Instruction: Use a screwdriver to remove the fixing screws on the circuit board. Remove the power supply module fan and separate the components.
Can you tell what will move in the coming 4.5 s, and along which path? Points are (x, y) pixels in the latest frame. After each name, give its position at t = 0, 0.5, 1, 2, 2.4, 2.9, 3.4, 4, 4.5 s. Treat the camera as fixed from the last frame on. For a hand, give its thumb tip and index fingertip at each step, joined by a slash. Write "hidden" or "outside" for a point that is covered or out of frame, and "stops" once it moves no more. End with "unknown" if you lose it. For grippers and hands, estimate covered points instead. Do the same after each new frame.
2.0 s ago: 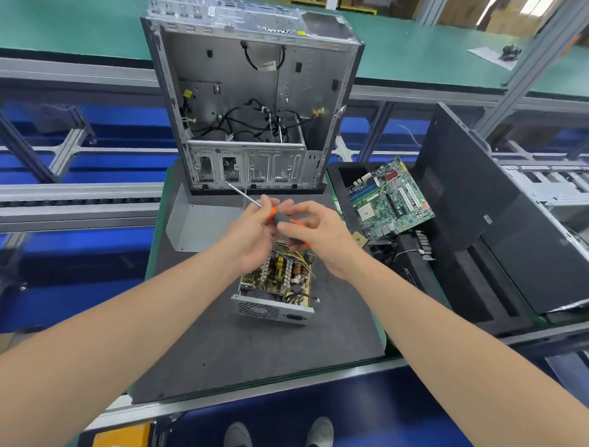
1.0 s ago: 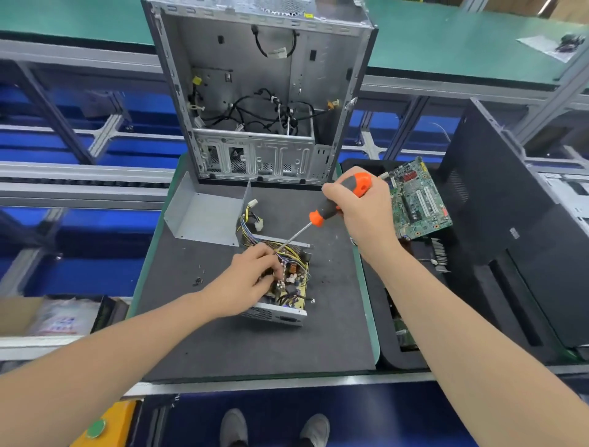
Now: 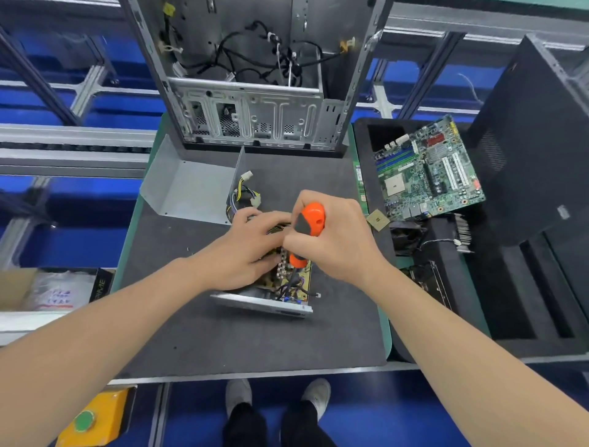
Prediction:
orange and black screwdriver: (302, 243) (308, 245) (335, 227) (388, 161) (364, 150) (310, 144) (274, 160) (265, 169) (255, 164)
grey metal power supply unit: (271, 279) (274, 276) (280, 269) (301, 259) (299, 221) (297, 227) (296, 231) (295, 231) (301, 239)
left hand: (277, 254)/(296, 250) (243, 318)/(283, 236) (260, 298)/(293, 229) (287, 259)/(298, 220) (277, 197)/(261, 200) (256, 205)/(259, 205) (256, 223)/(267, 214) (256, 221)/(266, 213) (267, 213)/(278, 210)
right hand: (290, 234)/(305, 229) (294, 226)/(308, 226) (326, 199)/(347, 206) (403, 121)/(421, 146) (384, 104)/(390, 131) (316, 94)/(333, 123) (268, 117)/(296, 138) (247, 136)/(277, 145) (251, 164)/(254, 146)

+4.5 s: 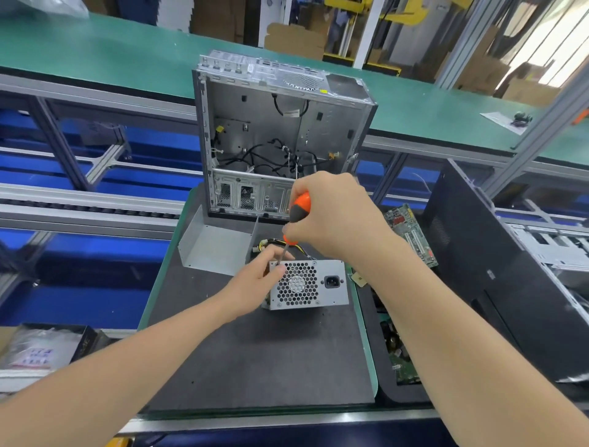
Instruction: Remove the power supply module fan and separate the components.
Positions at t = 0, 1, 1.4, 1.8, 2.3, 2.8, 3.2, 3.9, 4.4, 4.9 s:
orange and black screwdriver: (294, 226) (292, 227) (290, 229) (292, 227) (282, 208) (289, 208) (288, 221) (288, 215) (283, 204) (281, 190)
grey metal power supply unit: (306, 284) (311, 280) (310, 278) (310, 280) (313, 280) (311, 274) (311, 276) (301, 276) (299, 271) (299, 271)
left hand: (284, 263)/(291, 261) (281, 252)/(294, 261) (280, 254)/(294, 254) (279, 254)/(292, 255) (283, 248)/(297, 261) (274, 246)/(286, 261) (274, 245)/(284, 261) (272, 266)/(286, 250) (273, 226)/(285, 231) (271, 221)/(283, 225)
right hand: (292, 226)/(295, 216) (274, 197)/(314, 218) (298, 236)/(291, 230) (290, 188)/(306, 197) (272, 205)/(287, 193) (280, 214)/(284, 199) (285, 220)/(284, 210) (284, 204)/(291, 200) (280, 189)/(281, 184) (271, 179)/(278, 169)

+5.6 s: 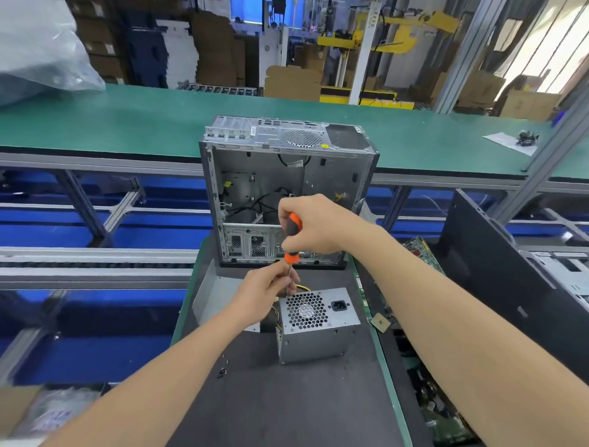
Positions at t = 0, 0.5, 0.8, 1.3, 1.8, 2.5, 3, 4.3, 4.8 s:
orange and black screwdriver: (292, 250) (293, 255) (293, 255) (292, 251) (295, 246) (254, 277) (292, 257) (335, 253) (331, 257)
left hand: (282, 278)/(295, 283) (281, 281)/(293, 286) (283, 282)/(295, 285) (280, 295)/(285, 292) (281, 285)/(279, 286) (230, 363)/(232, 365) (249, 318)/(253, 317) (306, 298)/(326, 288) (324, 288)/(330, 290)
right hand: (286, 244)/(288, 230) (279, 233)/(287, 223) (293, 250)/(283, 237) (283, 237)/(289, 225) (289, 225)/(300, 218) (244, 256)/(258, 247) (284, 237)/(296, 230) (329, 237)/(337, 229) (320, 221)/(342, 227)

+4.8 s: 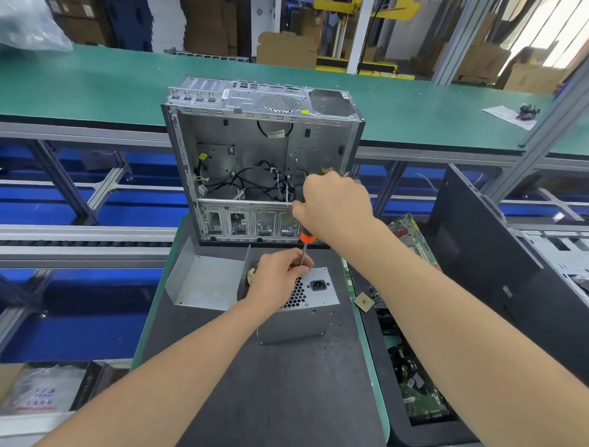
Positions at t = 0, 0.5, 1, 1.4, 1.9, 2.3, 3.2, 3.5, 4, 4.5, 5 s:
left hand: (303, 267)/(309, 269) (297, 272)/(306, 272) (297, 271)/(306, 271) (297, 270)/(307, 271) (296, 270)/(306, 272) (297, 270)/(308, 270) (299, 271)/(308, 271) (299, 271)/(308, 271) (290, 260)/(307, 253) (296, 262)/(305, 261) (299, 267)/(297, 269)
right hand: (297, 195)/(319, 202) (280, 191)/(307, 194) (304, 231)/(297, 223) (290, 203)/(309, 201) (291, 194)/(316, 196) (289, 210)/(303, 204) (288, 194)/(314, 197) (306, 228)/(293, 217) (290, 205)/(302, 203) (282, 198)/(311, 190) (300, 213)/(308, 202)

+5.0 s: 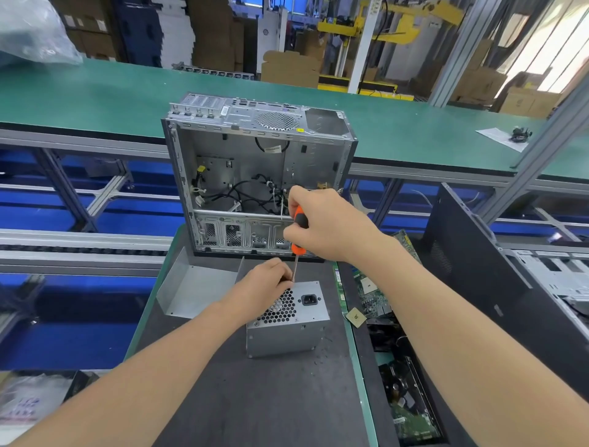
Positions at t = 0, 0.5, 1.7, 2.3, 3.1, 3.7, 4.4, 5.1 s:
orange and black screwdriver: (299, 241) (279, 241) (266, 268) (262, 274) (249, 284) (257, 289) (256, 290) (256, 294)
left hand: (290, 280)/(288, 282) (228, 281)/(226, 288) (232, 313)/(244, 308) (232, 319)/(257, 318) (262, 320)/(266, 320) (263, 318)/(267, 322) (263, 295)/(272, 310) (253, 304)/(267, 313)
right hand: (290, 227)/(298, 217) (274, 220)/(284, 213) (257, 244)/(268, 236) (256, 253)/(263, 243) (231, 246)/(252, 245) (230, 231)/(261, 237) (227, 234)/(264, 238) (245, 236)/(265, 245)

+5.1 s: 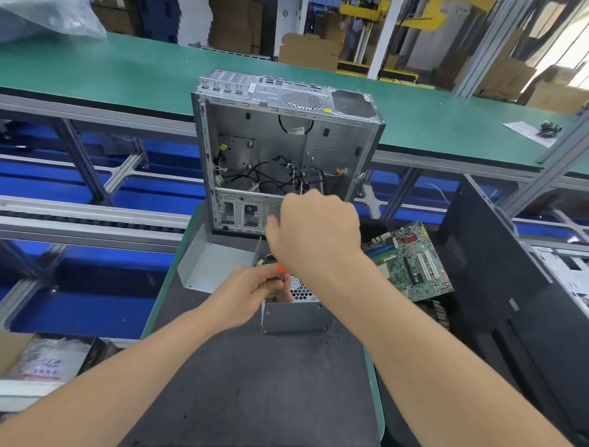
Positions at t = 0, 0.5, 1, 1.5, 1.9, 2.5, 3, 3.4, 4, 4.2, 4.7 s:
orange and black screwdriver: (282, 267) (279, 254) (280, 255) (282, 258) (278, 259) (277, 256) (279, 254) (277, 253) (285, 246) stops
left hand: (274, 280)/(287, 289) (270, 279)/(282, 294) (272, 280)/(284, 292) (272, 282)/(283, 294) (271, 284)/(285, 293) (271, 285)/(282, 293) (273, 288)/(286, 287) (274, 299)/(273, 302) (272, 296)/(275, 298) (268, 300)/(275, 300) (266, 301)/(272, 299)
right hand: (273, 211)/(293, 220) (264, 219)/(285, 215) (284, 254)/(272, 249) (265, 232)/(287, 227) (256, 241)/(277, 230) (279, 260)/(260, 250) (259, 239)/(280, 228) (273, 256)/(268, 231) (279, 239)/(282, 220) (278, 248)/(281, 229) (279, 242)/(285, 225)

